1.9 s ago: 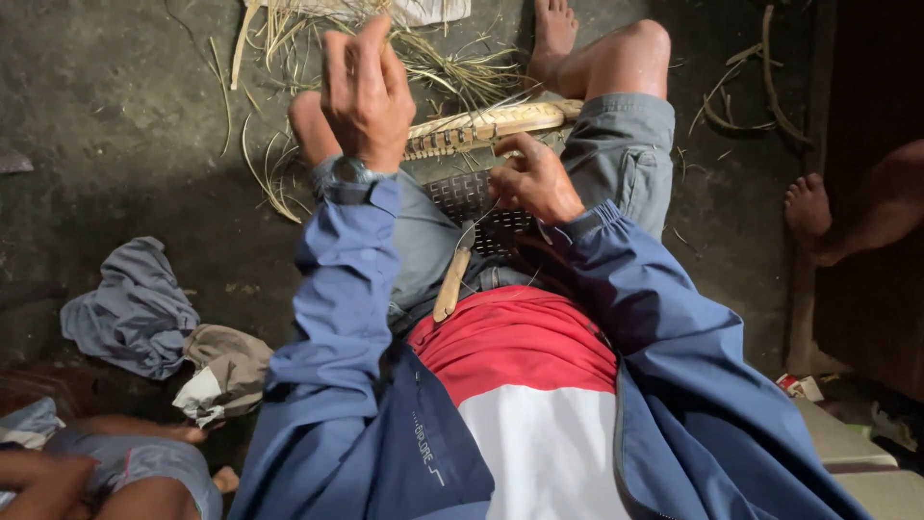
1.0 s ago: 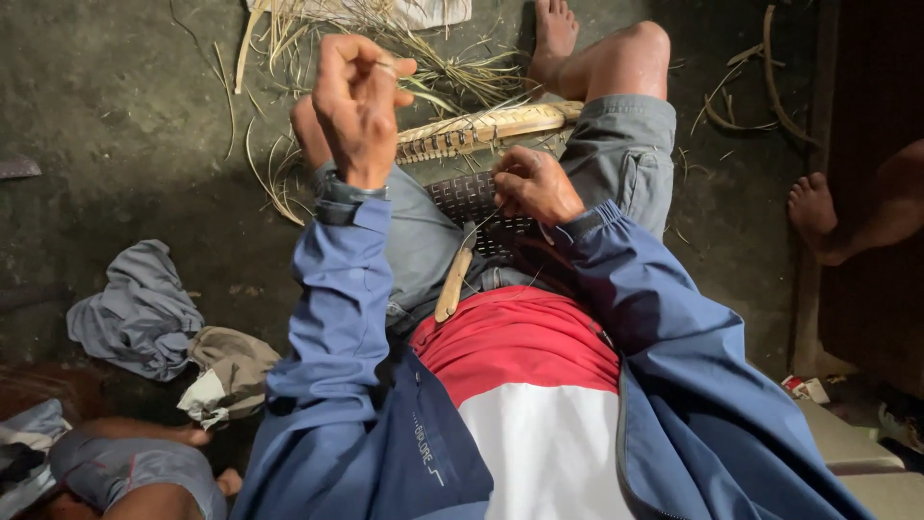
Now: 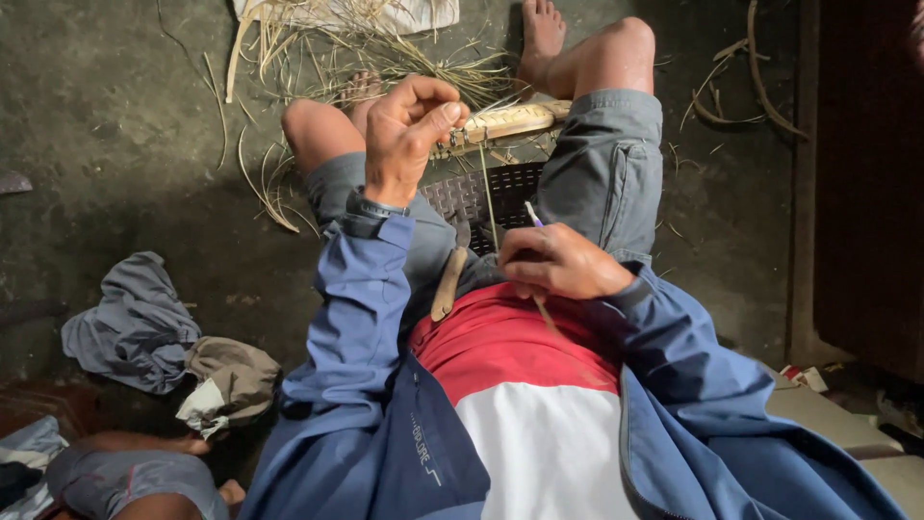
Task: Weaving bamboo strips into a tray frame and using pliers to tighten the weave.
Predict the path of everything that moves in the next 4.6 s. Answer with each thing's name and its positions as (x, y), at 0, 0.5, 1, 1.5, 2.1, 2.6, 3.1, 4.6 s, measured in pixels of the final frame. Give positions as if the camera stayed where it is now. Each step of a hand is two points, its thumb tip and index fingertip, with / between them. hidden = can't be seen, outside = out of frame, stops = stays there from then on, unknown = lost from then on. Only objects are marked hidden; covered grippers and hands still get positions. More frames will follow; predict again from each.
thin green bamboo strip: (491, 214) (511, 243) (478, 164) (537, 137) (467, 166) (577, 151) (590, 70) (482, 100)
left hand: (459, 107)/(456, 98) (481, 169)/(503, 161) (499, 197)/(499, 197) (486, 195)/(484, 193) (472, 206)/(473, 206) (461, 197)/(463, 194) (443, 170)/(448, 166) (439, 82)/(436, 75)
right hand: (503, 271)/(510, 275) (541, 326)/(533, 327) (641, 299)/(619, 287) (492, 200)/(472, 187) (790, 49)/(784, 52) unknown

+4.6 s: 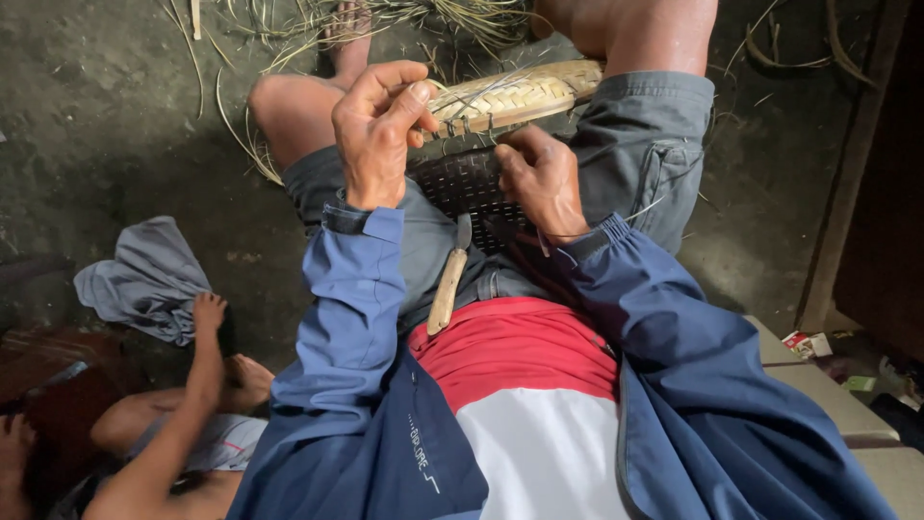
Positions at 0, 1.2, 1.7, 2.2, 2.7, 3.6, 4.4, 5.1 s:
thin green bamboo strip: (484, 98) (633, 208) (633, 197) (643, 205) (646, 203) (648, 204) (641, 204) (650, 212)
left hand: (427, 84)/(424, 72) (448, 108)/(449, 115) (466, 117)/(469, 122) (465, 118)/(468, 120) (460, 110)/(467, 106) (465, 114)/(470, 108) (438, 84)/(438, 74) (461, 100)/(457, 105)
right hand: (502, 148)/(502, 153) (496, 135)/(495, 147) (510, 163)/(494, 169) (497, 127)/(501, 131) (496, 165)/(499, 178) (496, 164)/(492, 168) (492, 153)/(492, 154) (504, 147)/(516, 167)

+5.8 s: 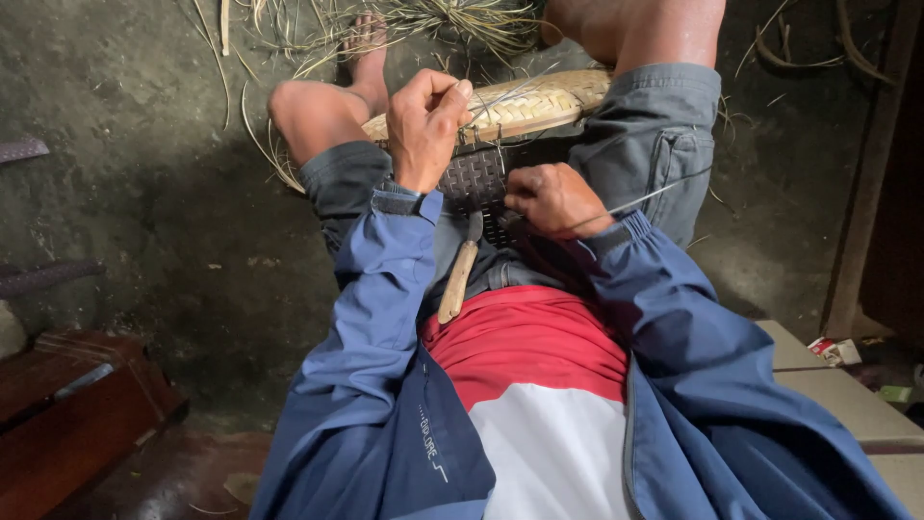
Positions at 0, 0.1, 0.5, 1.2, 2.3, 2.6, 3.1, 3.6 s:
thin green bamboo strip: (635, 202) (640, 211) (656, 236) (662, 248) (525, 218) (500, 181) (505, 221) (504, 245)
left hand: (466, 85)/(461, 101) (467, 86)/(461, 102) (473, 110)/(466, 118) (499, 166)/(498, 159) (505, 180)/(493, 173) (503, 183)/(489, 168) (503, 192)/(493, 173) (491, 192)/(497, 176)
right hand: (509, 200)/(523, 204) (518, 209)/(527, 212) (538, 246)/(524, 232) (517, 264)/(513, 256) (614, 209)/(608, 195) (505, 215)/(507, 199) (511, 270)/(516, 262) (523, 360)/(519, 362)

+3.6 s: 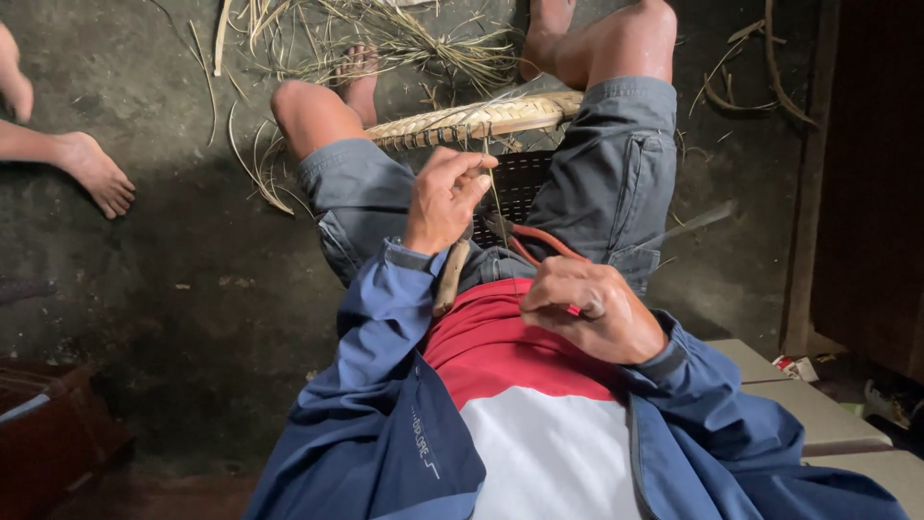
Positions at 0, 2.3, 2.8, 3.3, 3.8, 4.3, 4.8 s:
thin green bamboo strip: (501, 217) (625, 194) (685, 244) (636, 313) (644, 284) (641, 284) (643, 275)
woven bamboo tray: (474, 120) (474, 120) (474, 120) (474, 120) (461, 132) stops
left hand: (486, 177)/(491, 162) (487, 189)/(486, 189) (484, 192)/(484, 189) (474, 201)/(473, 201) (471, 200)/(466, 201) stops

